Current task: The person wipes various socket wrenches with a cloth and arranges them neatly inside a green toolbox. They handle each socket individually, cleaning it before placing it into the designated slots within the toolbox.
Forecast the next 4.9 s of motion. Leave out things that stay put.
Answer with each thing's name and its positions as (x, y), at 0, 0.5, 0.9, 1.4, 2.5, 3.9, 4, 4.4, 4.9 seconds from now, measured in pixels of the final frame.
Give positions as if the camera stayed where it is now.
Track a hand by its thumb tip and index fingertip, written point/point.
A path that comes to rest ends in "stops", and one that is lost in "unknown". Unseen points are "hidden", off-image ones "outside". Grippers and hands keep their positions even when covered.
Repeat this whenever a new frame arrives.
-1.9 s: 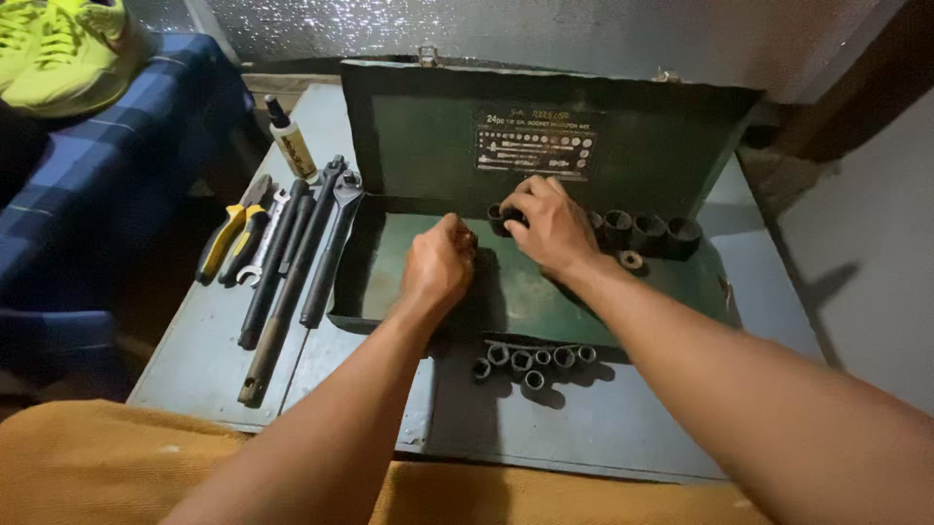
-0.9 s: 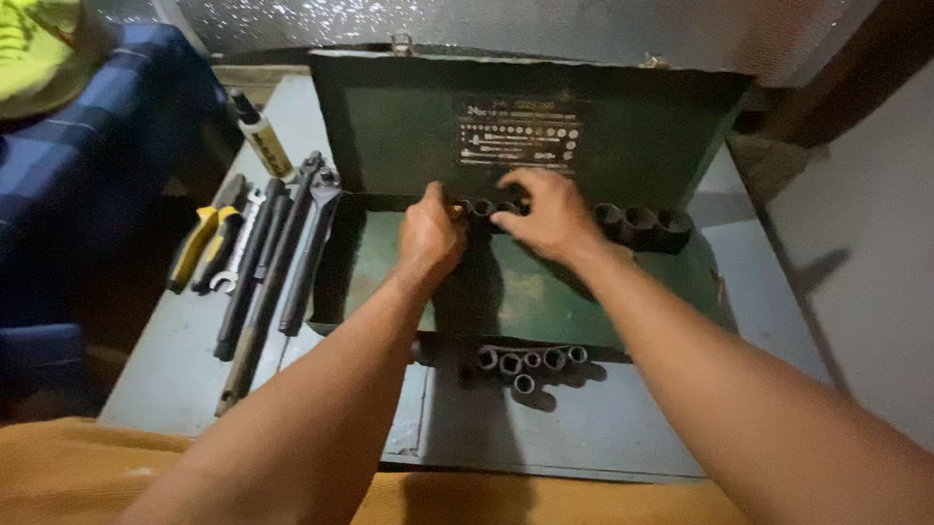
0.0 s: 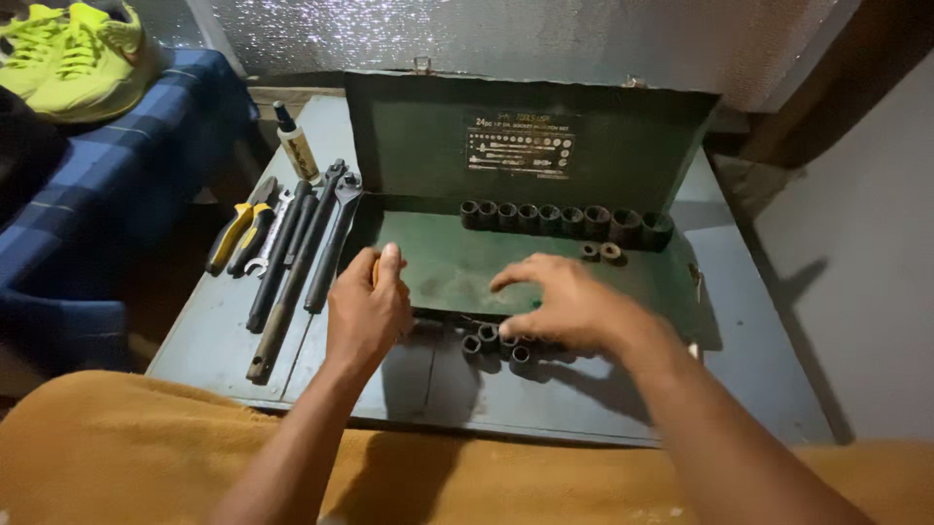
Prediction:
orange cloth: (376, 271) (407, 289) (431, 303) (474, 264) (483, 227) (432, 219) (428, 215) (438, 205) (430, 196)
black metal socket: (487, 337) (489, 327) (497, 288) (499, 278) (519, 236) hidden hidden (450, 216) (451, 214)
left hand: (394, 245)/(407, 268) (453, 320)/(448, 323) (455, 282)/(460, 300) (498, 258)/(500, 259) (500, 218)/(504, 237) (444, 236)/(430, 223) (442, 229)/(427, 218) (447, 220)/(434, 206) (442, 209)/(425, 199)
right hand: (505, 333)/(495, 288) (495, 350)/(479, 319) (510, 307)/(503, 279) (499, 288)/(508, 278) (508, 261)/(529, 233) (519, 284)/(525, 258) (523, 293)/(526, 272) (528, 304)/(529, 287) (539, 314)/(532, 292)

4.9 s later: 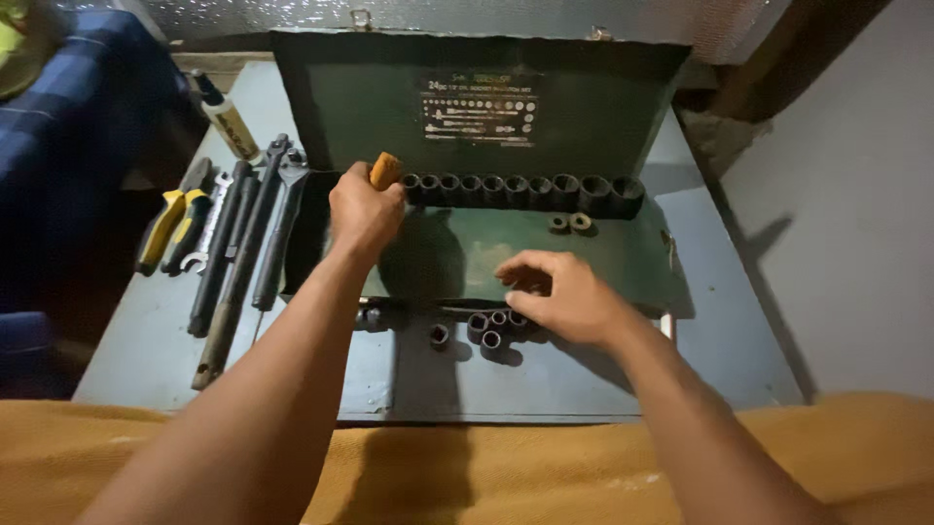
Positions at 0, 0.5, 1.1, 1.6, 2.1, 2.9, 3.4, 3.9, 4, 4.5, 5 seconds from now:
orange cloth: (384, 172) (399, 275) (425, 297) (484, 256) (461, 241) (374, 219) (368, 208) (368, 187) (366, 184) (364, 176) (452, 204)
black metal socket: (517, 319) (517, 319) (524, 321) (511, 270) (486, 248) hidden hidden (385, 187) stops
black metal socket: (477, 327) (477, 327) (477, 327) (477, 327) (477, 327) (477, 327) (476, 326) (469, 324) (468, 320) (487, 230) (475, 217)
left hand: (398, 186)/(378, 175) (417, 295)/(417, 271) (444, 315)/(422, 301) (446, 240)/(478, 236) (453, 235)/(477, 235) (407, 211)/(393, 211) (389, 207)/(373, 204) (390, 188)/(377, 183) (390, 187)/(374, 184) (382, 160)/(385, 174) (460, 182)/(453, 214)
right hand: (509, 298)/(501, 273) (522, 350)/(506, 291) (525, 340)/(520, 310) (524, 283)/(509, 259) (503, 260)/(491, 232) (458, 300)/(460, 254) (470, 344)/(483, 310) (464, 328)/(472, 312) (467, 320)/(474, 305) (503, 238)/(503, 215) (476, 229)/(465, 209)

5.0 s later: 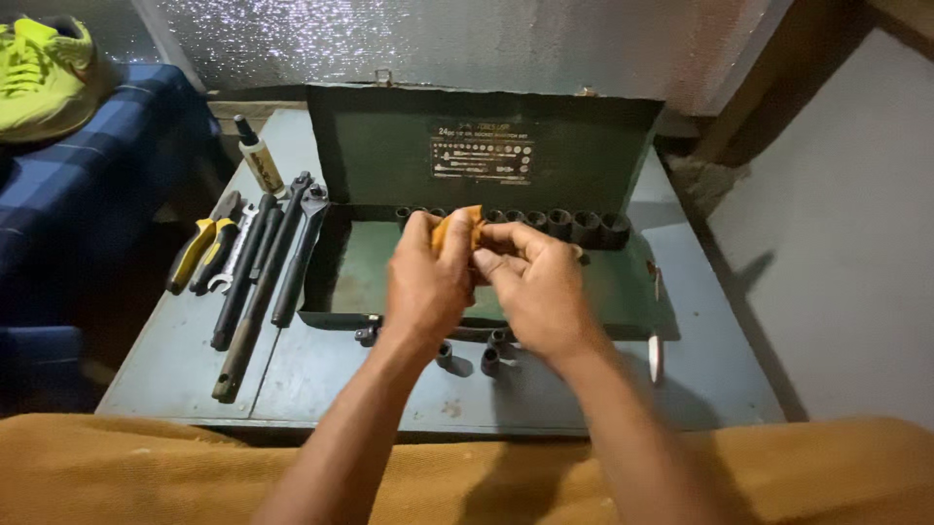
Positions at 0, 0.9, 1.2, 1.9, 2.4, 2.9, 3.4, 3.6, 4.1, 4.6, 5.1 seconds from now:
orange cloth: (458, 229) (434, 244) (456, 248) (424, 262) (445, 268) hidden hidden hidden hidden hidden hidden
black metal socket: (420, 219) (420, 219) (420, 219) (420, 219) (420, 219) (420, 219) (420, 219) (413, 218) (395, 217) (377, 215) (374, 214)
black metal socket: (479, 241) (469, 257) (482, 244) (438, 265) (467, 248) (465, 253) (430, 224) (414, 210) (394, 215) (395, 214) (408, 218)
left hand: (465, 210)/(459, 238) (402, 236)/(461, 264) (448, 262)/(475, 281) (435, 260)/(438, 267) (430, 260)/(449, 250) (391, 222)/(388, 207) (380, 216)/(383, 198) (372, 209)/(372, 211) (365, 221)/(366, 219) (377, 225)/(366, 216) (379, 228)/(358, 211)
right hand: (479, 249)/(470, 233) (456, 282)/(461, 231) (486, 269)/(481, 211) (439, 289)/(436, 249) (464, 260)/(470, 228) (456, 266)/(463, 243) (427, 237)/(428, 211) (409, 224)/(409, 201) (395, 230)/(386, 209) (396, 225)/(390, 197) (403, 218)/(400, 191)

